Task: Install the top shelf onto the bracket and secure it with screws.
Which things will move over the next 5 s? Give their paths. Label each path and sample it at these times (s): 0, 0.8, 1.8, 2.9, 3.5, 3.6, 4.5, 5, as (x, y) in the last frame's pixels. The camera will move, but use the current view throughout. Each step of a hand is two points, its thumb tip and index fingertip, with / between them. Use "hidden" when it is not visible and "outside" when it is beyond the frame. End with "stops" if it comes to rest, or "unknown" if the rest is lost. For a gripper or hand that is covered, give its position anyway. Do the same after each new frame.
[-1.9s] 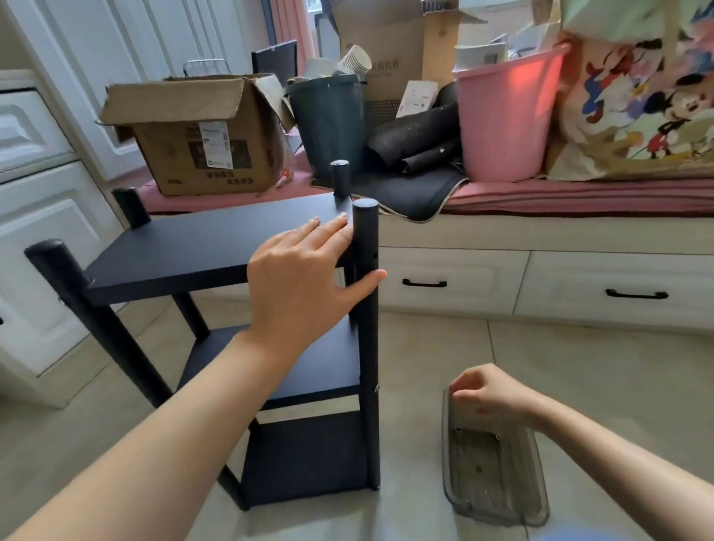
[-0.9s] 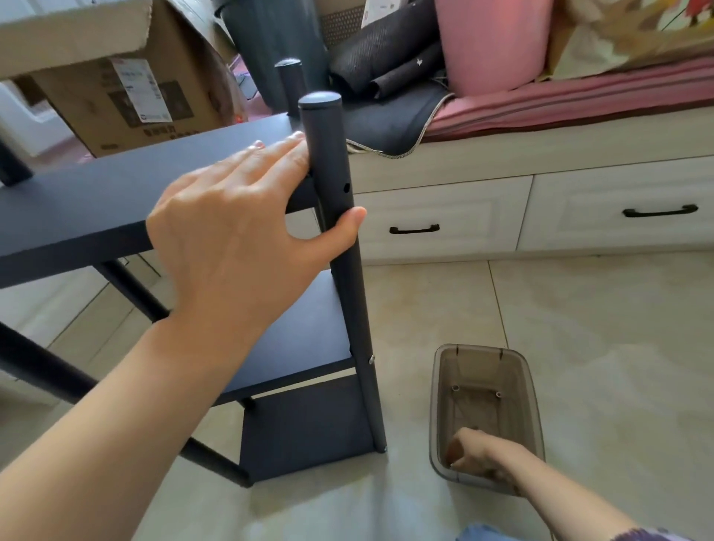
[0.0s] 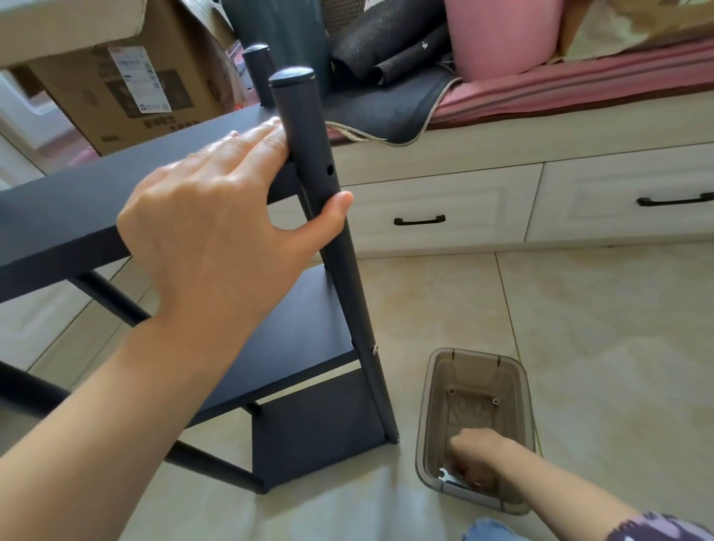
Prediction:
black three-tier shelf rack: (279, 340) (270, 339) (202, 352) (146, 394) (144, 401) (144, 400) (150, 403) (140, 410)
silver screw: hidden hidden (379, 293) hidden (258, 222) (267, 239) (245, 275) (237, 267)
left hand: (345, 179)/(290, 129) (336, 173)/(284, 129) (326, 199)/(273, 139) (213, 266)/(196, 186) (228, 249)/(198, 182) (226, 252)/(196, 182) (217, 239)/(191, 182) (203, 235)/(194, 181)
right hand: (473, 468)/(464, 460) (449, 460)/(447, 439) (397, 284)/(391, 283) (216, 175)/(188, 121) (297, 237)/(251, 206) (305, 262)/(273, 232) (275, 314)/(258, 269) (260, 304)/(258, 266)

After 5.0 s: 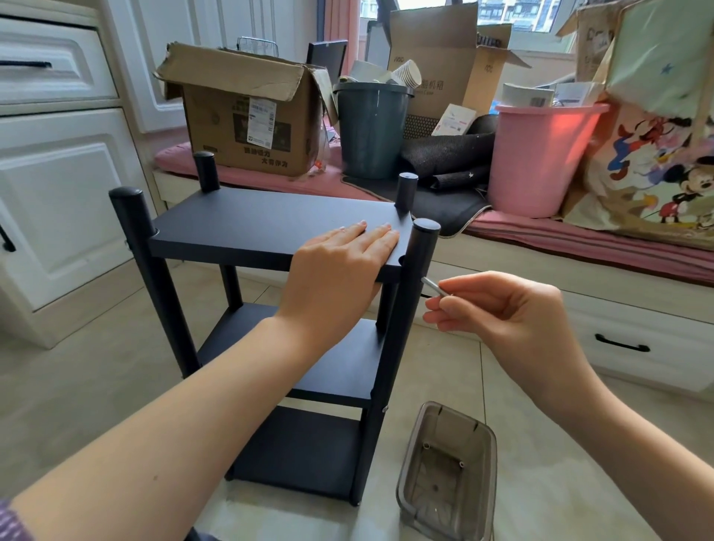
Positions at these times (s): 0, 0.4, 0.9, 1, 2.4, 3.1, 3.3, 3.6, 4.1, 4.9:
black three-tier shelf rack: (297, 352) (296, 352) (296, 352) (295, 353) (297, 351) (299, 350) (301, 350) (308, 349) (356, 352) (402, 334)
silver screw: (434, 287) (429, 285) (427, 282) (427, 282) hidden hidden (422, 279) (429, 281) (444, 273) (464, 261)
left hand: (382, 262)/(381, 231) (382, 264)/(381, 229) (385, 261)/(380, 230) (384, 264)/(380, 231) (377, 268)/(379, 232) (394, 290)/(385, 234) (411, 295)/(389, 229) (432, 278)/(388, 236) (460, 263)/(418, 228) (471, 254)/(431, 227)
right hand: (447, 306)/(440, 289) (433, 302)/(435, 287) (428, 294)/(435, 281) (426, 294)/(434, 287) (419, 281)/(428, 284) (414, 280)/(424, 282) (426, 277)/(425, 279) (443, 282)/(434, 284) (471, 408)/(469, 409) (453, 443)/(448, 447)

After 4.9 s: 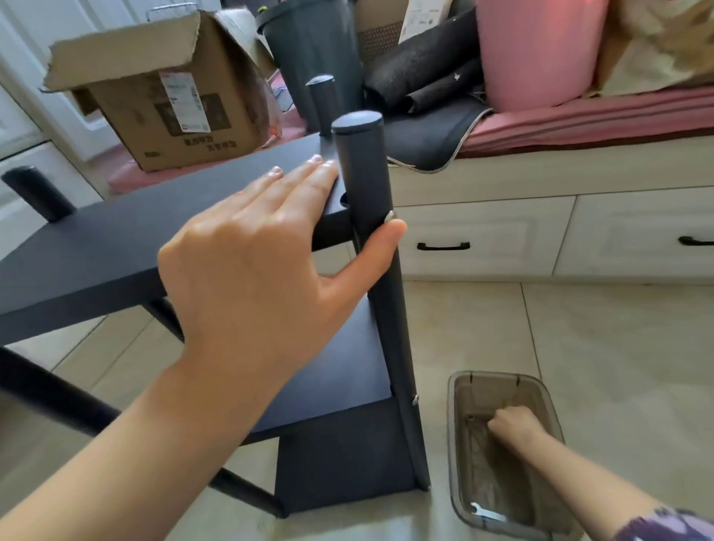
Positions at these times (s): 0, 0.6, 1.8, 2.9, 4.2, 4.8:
black three-tier shelf rack: (301, 374) (324, 362) (258, 388) outside (188, 433) (186, 430)
silver screw: (389, 216) (395, 214) hidden hidden (58, 538) outside
left hand: (384, 204)/(326, 173) (395, 197)/(341, 180) (394, 211)/(333, 183) outside outside/(82, 505) outside/(56, 422)
right hand: (500, 422)/(498, 424) (504, 413)/(500, 415) (413, 284)/(384, 320) (52, 249)/(52, 275) (131, 441)/(156, 435) (120, 452)/(157, 439)

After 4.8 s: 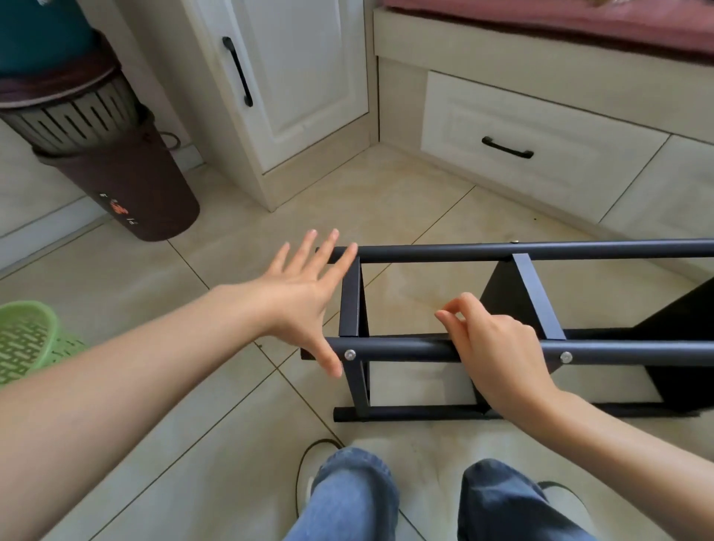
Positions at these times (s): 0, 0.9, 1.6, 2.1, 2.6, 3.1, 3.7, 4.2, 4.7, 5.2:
black three-tier shelf rack: (515, 329) (515, 322) (512, 313) (503, 301) (502, 289) (507, 282) (499, 282) (495, 279) (498, 283) (504, 285)
left hand: (343, 375)/(355, 238) (371, 277)/(342, 236) (339, 380)/(374, 255) (344, 368)/(374, 277) (341, 369)/(385, 287) (343, 368)/(367, 298) (345, 368)/(363, 303) (353, 380)/(370, 300) (364, 383)/(365, 314) (360, 378)/(363, 312)
right hand: (440, 311)/(448, 312) (439, 319)/(447, 328) (438, 319)/(442, 324) (418, 322)/(414, 327) (369, 330)/(370, 337) (364, 333)/(358, 334) (351, 340)/(354, 335) (355, 347)/(345, 344) (353, 345)/(351, 345) (359, 345)/(364, 343)

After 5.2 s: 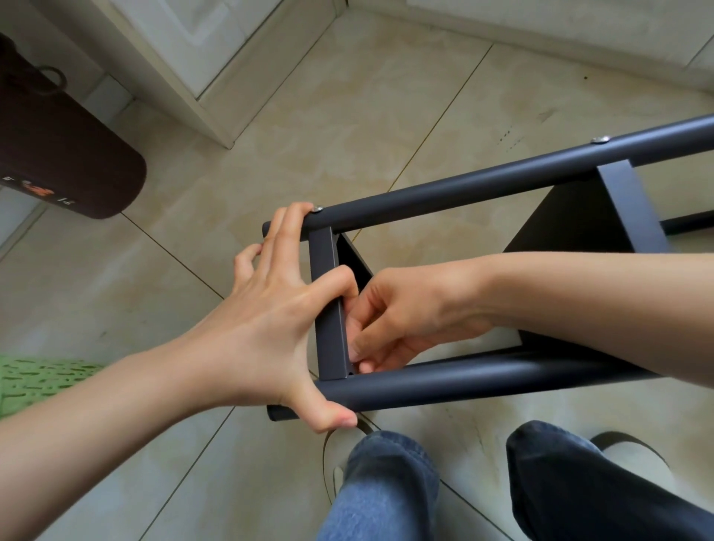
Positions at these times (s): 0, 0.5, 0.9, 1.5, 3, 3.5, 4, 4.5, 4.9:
left hand: (354, 429)/(347, 308) (353, 431)/(345, 310) (351, 430)/(346, 311) (351, 430)/(346, 310) (352, 434)/(349, 310) (352, 434)/(375, 236) (357, 434)/(342, 207) stops
right hand: (351, 357)/(355, 363) (340, 357)/(350, 362) (346, 360)/(354, 364) (340, 363)/(346, 377) (345, 361)/(350, 372) (352, 354)/(352, 364) (344, 360)/(352, 371) stops

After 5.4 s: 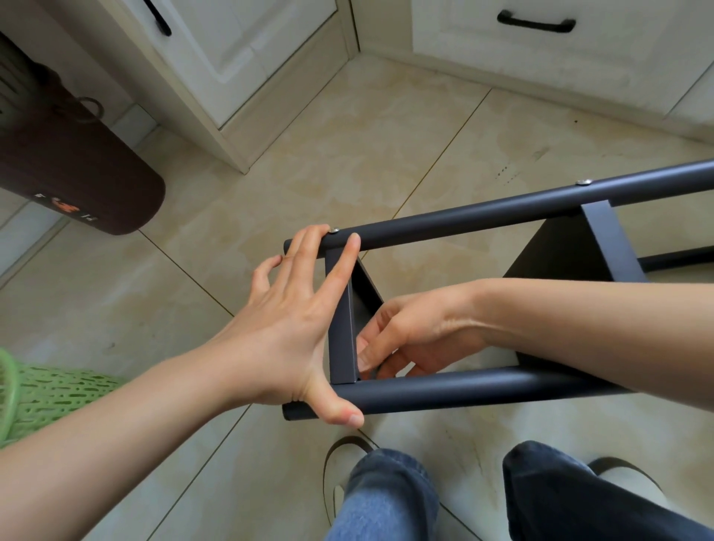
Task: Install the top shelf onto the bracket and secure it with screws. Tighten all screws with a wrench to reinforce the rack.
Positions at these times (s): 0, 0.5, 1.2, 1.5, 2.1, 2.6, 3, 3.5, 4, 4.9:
black three-tier shelf rack: (571, 263) (579, 271) (602, 314) (598, 299) (637, 304) hidden hidden hidden hidden hidden
left hand: (362, 432)/(356, 230) (366, 415)/(340, 236) (359, 373)/(364, 354) (333, 336)/(339, 317) unknown
right hand: (355, 368)/(359, 375) (374, 359)/(377, 372) (495, 372)/(460, 344) (492, 351)/(457, 330) (622, 151)/(527, 80) unknown

